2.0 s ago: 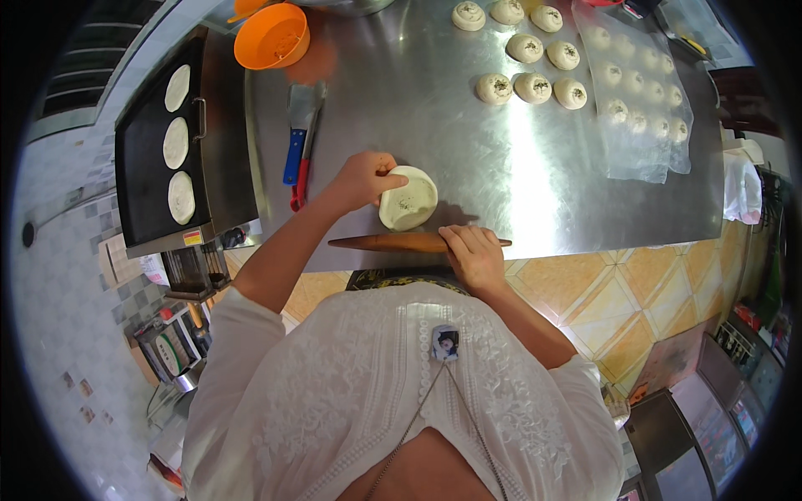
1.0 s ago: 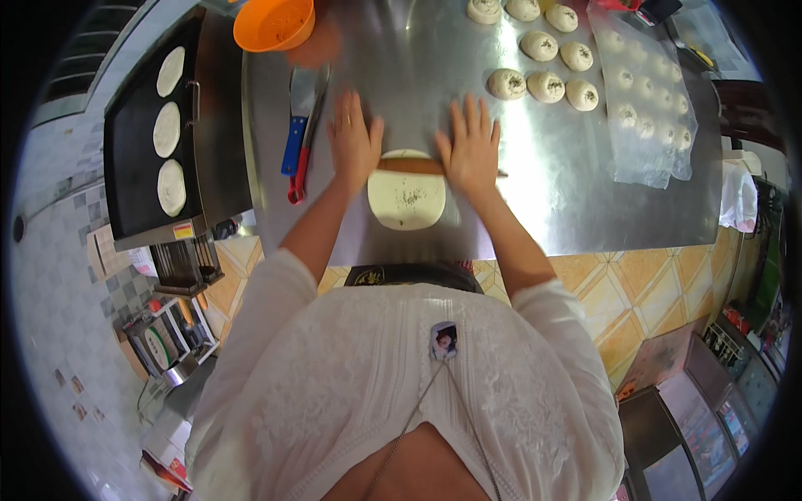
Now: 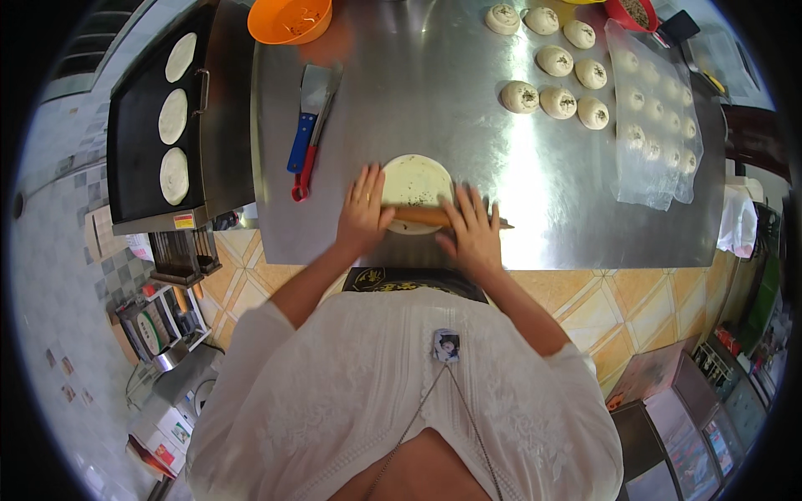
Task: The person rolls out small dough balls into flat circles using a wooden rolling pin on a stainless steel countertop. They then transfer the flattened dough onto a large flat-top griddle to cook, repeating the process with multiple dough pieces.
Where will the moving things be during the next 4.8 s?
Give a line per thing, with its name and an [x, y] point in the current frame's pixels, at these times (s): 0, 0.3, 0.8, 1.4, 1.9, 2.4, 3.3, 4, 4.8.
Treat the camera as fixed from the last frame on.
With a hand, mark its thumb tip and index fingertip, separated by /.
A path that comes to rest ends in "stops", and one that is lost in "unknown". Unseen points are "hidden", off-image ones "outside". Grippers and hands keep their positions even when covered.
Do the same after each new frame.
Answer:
tapered wooden rolling pin: [426, 217] [424, 169] [465, 170] [480, 130] stops
herb-speckled dough piece: [416, 194] [413, 194] [414, 194] [413, 203] [276, 210] [106, 188] [123, 197] stops
left hand: [393, 209]/[379, 172] [378, 129]/[360, 100] [380, 173]/[361, 143] [394, 194]/[390, 181] [260, 210]/[264, 204] [108, 237]/[111, 231] [133, 204]/[130, 198] [123, 202]/[124, 196] [121, 206]/[121, 205]
right hand: [440, 238]/[445, 198] [437, 144]/[459, 108] [493, 189]/[490, 165] [422, 186]/[418, 174] [290, 161]/[286, 176] [106, 182]/[110, 174] [139, 182]/[134, 180] [133, 170]/[129, 169] [131, 163]/[127, 161]

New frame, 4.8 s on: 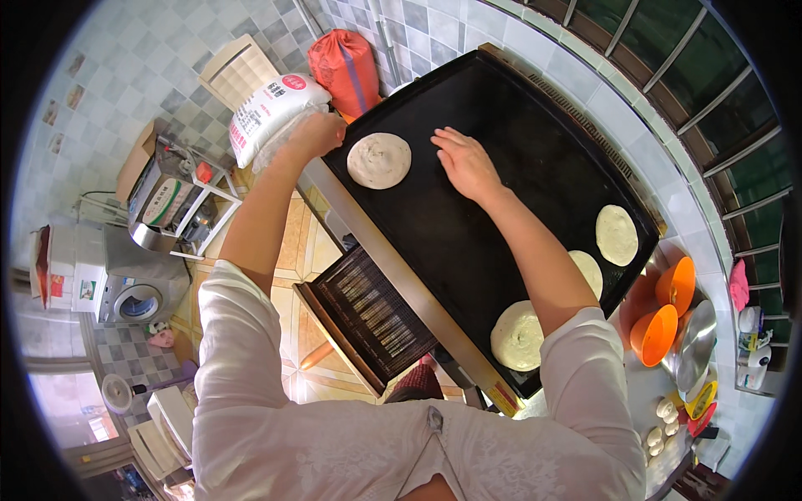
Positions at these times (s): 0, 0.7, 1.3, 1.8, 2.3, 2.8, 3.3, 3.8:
tapered wooden rolling pin: [612, 455] [612, 455] [612, 455] [612, 455] [612, 455] [612, 455] [599, 460] [600, 475]
herb-speckled dough piece: [633, 448] [633, 448] [633, 448] [633, 448] [633, 448] [633, 448] [630, 445] [580, 451]
left hand: [339, 142]/[338, 141] [367, 107]/[363, 109] [586, 219]/[588, 210] [578, 238]/[588, 223] [574, 226]/[578, 219] [629, 270]/[636, 263] [619, 442]/[640, 431] [567, 451]/[581, 441]
right hand: [435, 159]/[429, 144] [595, 212]/[592, 192] [608, 269]/[615, 251] [607, 266]/[606, 254] [613, 268]/[615, 256] [620, 418]/[635, 407] [589, 449]/[600, 441] [593, 464]/[605, 456]

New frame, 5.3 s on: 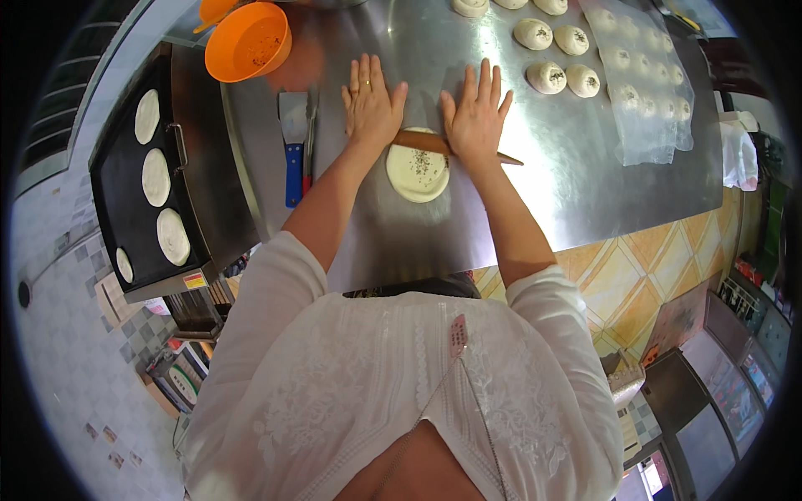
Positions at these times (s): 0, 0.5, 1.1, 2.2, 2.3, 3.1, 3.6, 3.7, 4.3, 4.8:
tapered wooden rolling pin: [434, 143] [437, 231] [419, 215] [426, 255] [430, 225] [420, 201] [425, 253] [420, 267] [416, 194] [418, 209]
herb-speckled dough piece: [417, 165] [419, 175] [406, 192] [403, 192] [406, 195] [407, 186] [407, 195] [412, 204] [400, 205] [403, 202]
left hand: [406, 106]/[378, 73] [421, 162]/[404, 158] [391, 184]/[368, 146] [372, 192]/[364, 183] [383, 189]/[370, 160] [391, 168]/[367, 131] [410, 173]/[399, 166] [406, 184]/[394, 182] [386, 153]/[366, 119] [390, 174]/[379, 136]
right hand: [438, 107]/[471, 76] [458, 231]/[451, 210] [419, 215]/[437, 177] [452, 261]/[444, 237] [447, 238]/[451, 210] [431, 197]/[453, 161] [448, 255]/[441, 241] [447, 263]/[442, 249] [434, 180]/[457, 145] [435, 198]/[453, 169]

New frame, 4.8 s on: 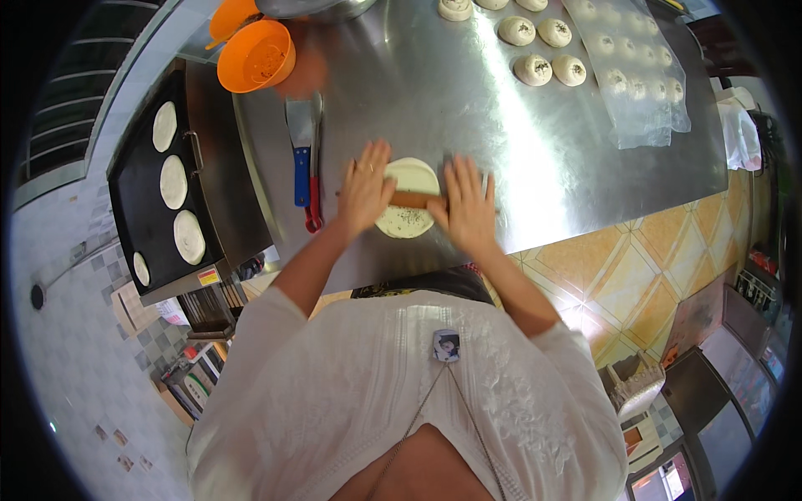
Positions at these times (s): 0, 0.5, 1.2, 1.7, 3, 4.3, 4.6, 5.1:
tapered wooden rolling pin: [417, 200] [419, 254] [423, 211] [424, 226] [423, 210] [430, 215] [435, 195] [455, 142]
herb-speckled dough piece: [406, 198] [408, 204] [413, 196] [412, 195] [413, 203] [419, 202] [413, 202] [419, 213]
left hand: [392, 172]/[380, 138] [411, 182]/[401, 184] [394, 187]/[375, 151] [392, 215]/[376, 180] [393, 182]/[380, 148] [402, 187]/[393, 147] [369, 195]/[355, 164] [403, 205]/[399, 197]
right hand: [436, 193]/[452, 164] [453, 256]/[449, 239] [438, 207]/[450, 171] [449, 237]/[450, 211] [440, 206]/[457, 175] [457, 215]/[477, 188] [481, 218]/[480, 197] [440, 188]/[428, 170]

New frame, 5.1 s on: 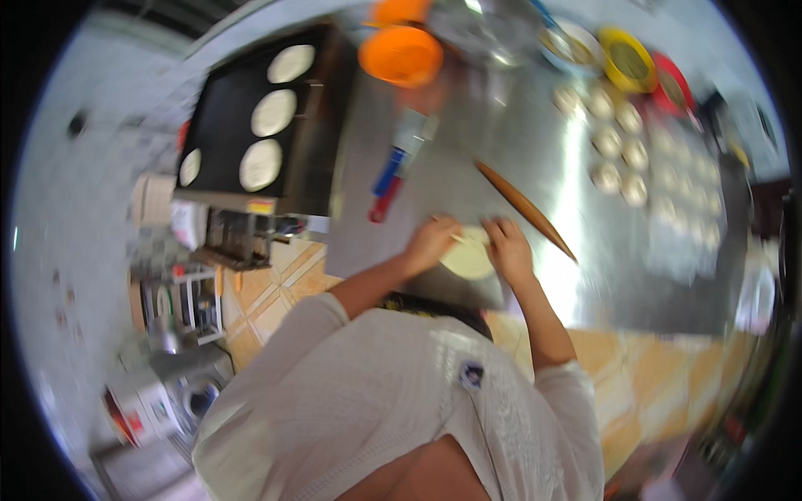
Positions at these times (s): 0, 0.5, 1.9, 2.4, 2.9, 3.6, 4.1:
herb-speckled dough piece: [467, 253] [374, 215] [214, 128] [211, 129] [210, 129] [203, 128] [203, 128]
left hand: [458, 240]/[458, 232] [348, 199]/[351, 196] [212, 142]/[208, 132] [207, 146]/[204, 136] [207, 148]/[205, 143] [198, 125]/[195, 126] [290, 77]/[286, 72]
right hand: [494, 242]/[493, 222] [395, 178]/[387, 182] [228, 115]/[223, 108] [222, 127]/[219, 116] [223, 129]/[223, 124] [227, 119]/[230, 116] [334, 125]/[336, 117]

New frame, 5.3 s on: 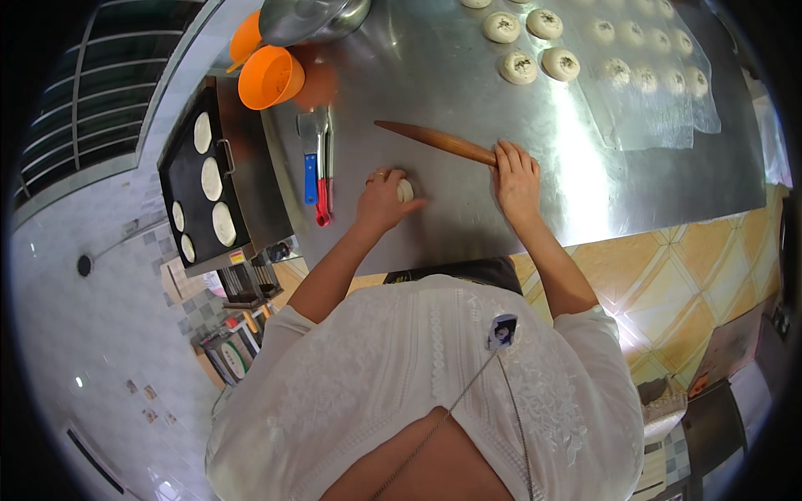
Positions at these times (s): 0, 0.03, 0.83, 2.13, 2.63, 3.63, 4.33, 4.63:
tapered wooden rolling pin: [455, 145] [455, 145] [417, 170] [423, 197] [416, 157] [417, 206] [414, 197] [422, 232]
left hand: [416, 198]/[403, 169] [418, 191]/[404, 162] [396, 157]/[373, 130] [395, 166]/[376, 142] [387, 135]/[361, 110] [389, 174]/[369, 151] [390, 172]/[366, 144] [401, 182]/[391, 171]
right hand: [495, 167]/[498, 145] [495, 167]/[498, 143] [426, 163]/[436, 128] [430, 187]/[441, 154] [427, 147]/[442, 112] [425, 195]/[430, 165] [424, 195]/[434, 159] [454, 234]/[444, 220]

